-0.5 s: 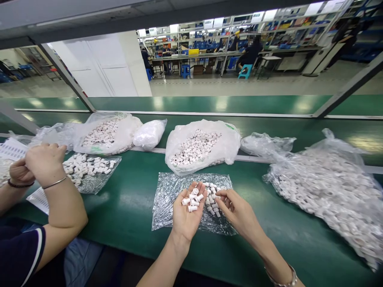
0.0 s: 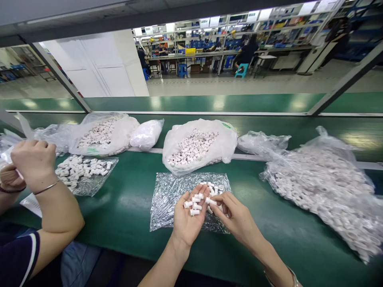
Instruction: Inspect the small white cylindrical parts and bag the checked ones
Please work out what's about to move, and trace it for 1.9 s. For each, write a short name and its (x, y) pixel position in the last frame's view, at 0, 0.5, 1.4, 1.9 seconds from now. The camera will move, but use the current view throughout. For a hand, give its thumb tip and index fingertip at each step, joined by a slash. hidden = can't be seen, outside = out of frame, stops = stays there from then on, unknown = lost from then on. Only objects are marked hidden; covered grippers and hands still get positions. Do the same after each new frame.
handful of small white cylindrical parts: (194, 205) (195, 207) (196, 211) (185, 205)
left hand: (190, 191)/(198, 184) (192, 194)/(200, 187) (193, 194)/(204, 189) (182, 192)/(190, 184)
right hand: (214, 204)/(212, 201) (207, 203)/(204, 197) (206, 207)/(202, 203) (212, 198)/(211, 197)

